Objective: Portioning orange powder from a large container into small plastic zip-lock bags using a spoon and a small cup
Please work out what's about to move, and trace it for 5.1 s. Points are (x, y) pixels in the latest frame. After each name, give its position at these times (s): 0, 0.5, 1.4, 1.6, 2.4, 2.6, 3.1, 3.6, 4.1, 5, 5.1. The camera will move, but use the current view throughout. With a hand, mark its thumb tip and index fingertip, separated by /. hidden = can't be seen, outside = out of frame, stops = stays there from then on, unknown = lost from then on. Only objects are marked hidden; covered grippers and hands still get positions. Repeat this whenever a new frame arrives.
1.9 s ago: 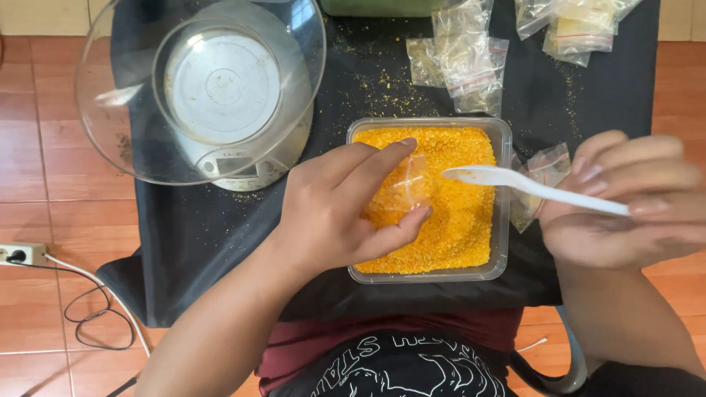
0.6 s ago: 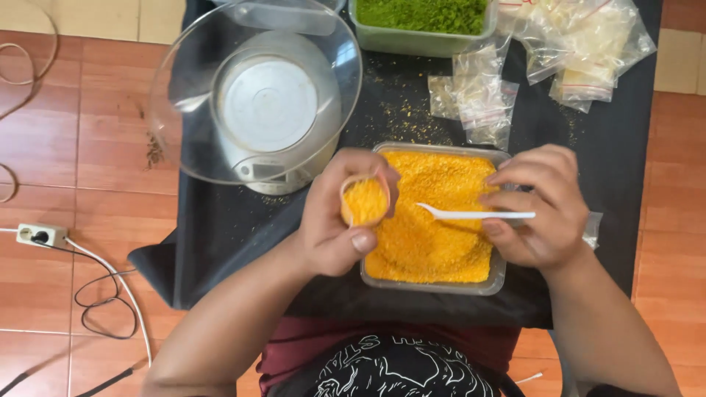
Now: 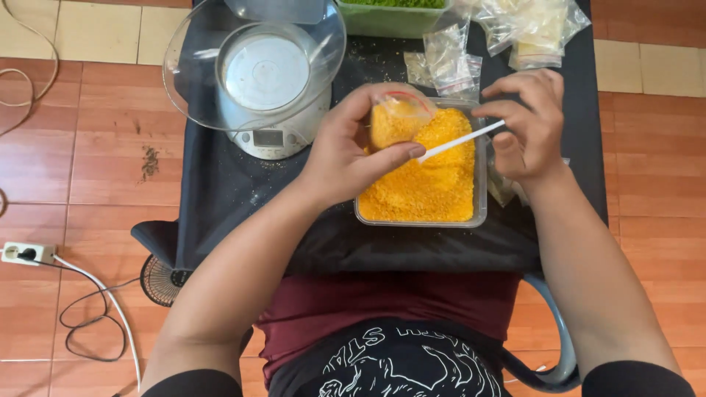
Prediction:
small zip-lock bag with red seal: (398, 118) (376, 102) (291, 28) (285, 45) (276, 54) (278, 58) (290, 62) (305, 72) (307, 78) stops
small zip-lock bag with red seal: (514, 160) (514, 160) (514, 160) (514, 160) (514, 160) (514, 160) (514, 160) (514, 160) (529, 170) (593, 139) (583, 141)
left hand: (421, 147)/(417, 104) (401, 117)/(400, 91) (316, 30)/(308, 21) (302, 45)/(296, 30) (289, 44)/(267, 38) (299, 60)/(268, 45) (302, 77)/(290, 62) (320, 75)/(308, 64) (332, 110)/(299, 34) (474, 151)/(475, 112) (481, 176)/(489, 114)
right hand: (504, 135)/(476, 115) (559, 121)/(502, 103) (578, 112)/(512, 101) (576, 110)/(513, 100) (551, 114)/(515, 104) (546, 112)/(515, 103) (552, 110)/(518, 103) (578, 93)/(543, 93) (507, 135)/(530, 126) (594, 133)/(619, 121) (605, 133)/(607, 139)

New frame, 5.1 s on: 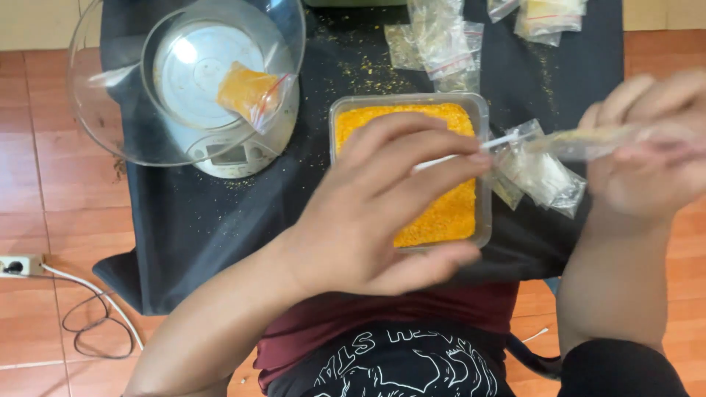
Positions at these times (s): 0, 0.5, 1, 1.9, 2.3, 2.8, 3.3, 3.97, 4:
small zip-lock bag with red seal: (601, 140) (481, 178) (475, 166) (461, 173) (466, 174) (485, 162) (466, 133) (460, 230) (460, 230)
left hand: (474, 252)/(484, 164) (459, 226)/(461, 119) (428, 163)/(428, 113) (425, 164)/(428, 146) (416, 166)/(432, 139) (422, 168)/(441, 124) (427, 165)/(414, 119) (469, 229)/(482, 175) (471, 238)/(481, 176)
right hand: (632, 145)/(633, 148) (487, 197)/(483, 205) (480, 195)/(560, 139) (492, 185)/(558, 115) (495, 186)/(544, 119) (509, 171)/(560, 98) (470, 180)/(518, 95) (486, 194)/(558, 116) (484, 196)/(552, 120)

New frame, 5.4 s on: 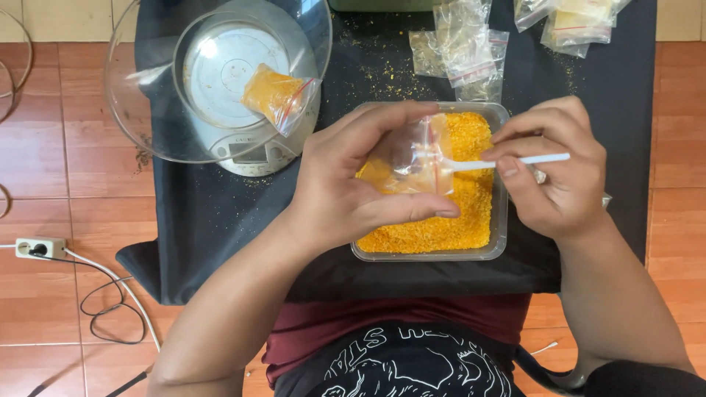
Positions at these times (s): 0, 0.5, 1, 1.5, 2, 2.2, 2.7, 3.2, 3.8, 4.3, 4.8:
white plastic spoon: (491, 163) (523, 142) (555, 138) (505, 181) (539, 172) (579, 134) (490, 162) (566, 130) (539, 170) (475, 164) (564, 132)
small zip-lock bag with red seal: (410, 158) (413, 165) (420, 167) (430, 167) (427, 169) (417, 162) (408, 165) (402, 153) (414, 165) (403, 147) (403, 157)
left hand: (452, 215)/(429, 112) (447, 200)/(429, 123) (451, 198)/(425, 129) (455, 189)/(429, 136) (451, 188)/(432, 136) (450, 186)/(428, 126) (451, 203)/(427, 116) (427, 165)/(418, 107) (444, 176)/(436, 121) (434, 164)/(418, 90) (429, 171)/(422, 114)
right hand: (505, 153)/(486, 155) (547, 122)/(519, 139) (598, 116)/(574, 129) (525, 191)/(498, 170) (589, 183)/(572, 173) (654, 128)/(631, 131) (493, 155)/(491, 157) (613, 112)/(611, 119) (599, 177)/(561, 175) (476, 160)/(474, 156) (613, 113)/(609, 124)

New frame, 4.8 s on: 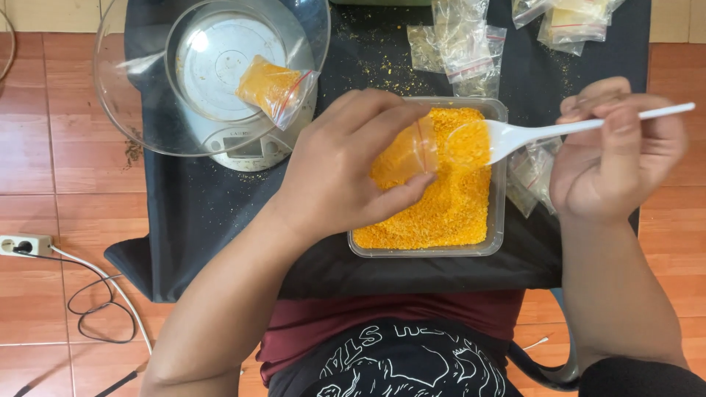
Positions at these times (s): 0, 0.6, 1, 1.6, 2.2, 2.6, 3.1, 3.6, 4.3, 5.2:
white plastic spoon: (565, 129) (575, 135) (483, 156) (556, 135) (544, 137) (497, 147) (548, 143) (568, 149) (546, 134) (523, 145)
small zip-lock bag with red seal: (406, 152) (402, 149) (401, 146) (410, 162) (397, 142) (404, 148) (411, 165) (400, 155) (408, 150) (404, 117)
left hand: (431, 167)/(425, 109) (429, 168)/(422, 103) (435, 168)/(424, 99) (436, 172)/(428, 121) (430, 162)/(417, 92) (436, 169)/(423, 101) (437, 174)/(430, 126) (434, 173)/(425, 112) (417, 186)/(422, 108) (415, 162)/(417, 65)
right hand: (613, 111)/(607, 122) (637, 132)/(624, 129) (486, 153)/(482, 155) (608, 127)/(602, 132) (571, 132)/(552, 136) (514, 131)/(500, 136) (588, 135)/(582, 137) (629, 162)/(611, 155) (585, 147)/(559, 142) (553, 165)/(529, 159)

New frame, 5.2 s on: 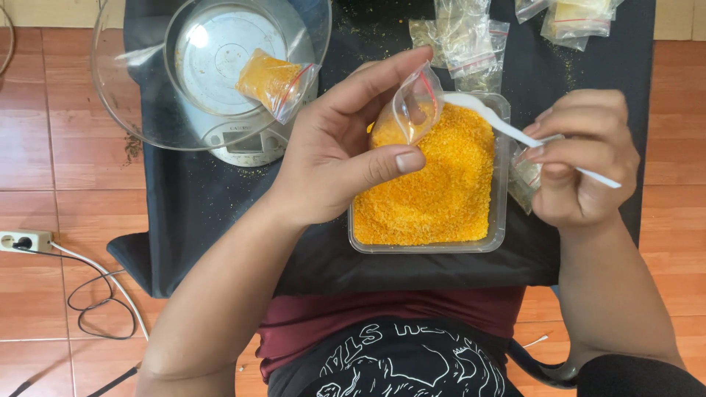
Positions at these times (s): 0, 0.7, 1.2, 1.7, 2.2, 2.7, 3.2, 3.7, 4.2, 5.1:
white plastic spoon: (527, 140) (540, 144) (537, 155) (510, 144) (572, 132) (518, 184) (498, 156) (563, 130) (507, 178) (551, 129)
small zip-lock bag with red seal: (407, 110) (363, 82) (380, 87) (405, 132) (413, 144) (422, 151) (411, 133) (410, 136) (415, 147) (405, 140)
left hand: (418, 157)/(421, 57) (377, 123)/(360, 27) (398, 134)/(384, 40) (441, 170)/(426, 82) (440, 165)/(426, 110) (453, 171)/(441, 112) (442, 164)/(421, 94) (439, 160)/(423, 90) (440, 169)/(430, 108) (432, 157)/(419, 92)
right hand: (558, 161)/(533, 155) (573, 163)/(548, 153) (577, 164)/(550, 159) (526, 125)/(515, 128) (639, 121)/(621, 131) (554, 211)/(536, 197) (512, 148)/(498, 154) (607, 117)/(592, 121) (534, 201)/(517, 189) (590, 115)/(578, 119)

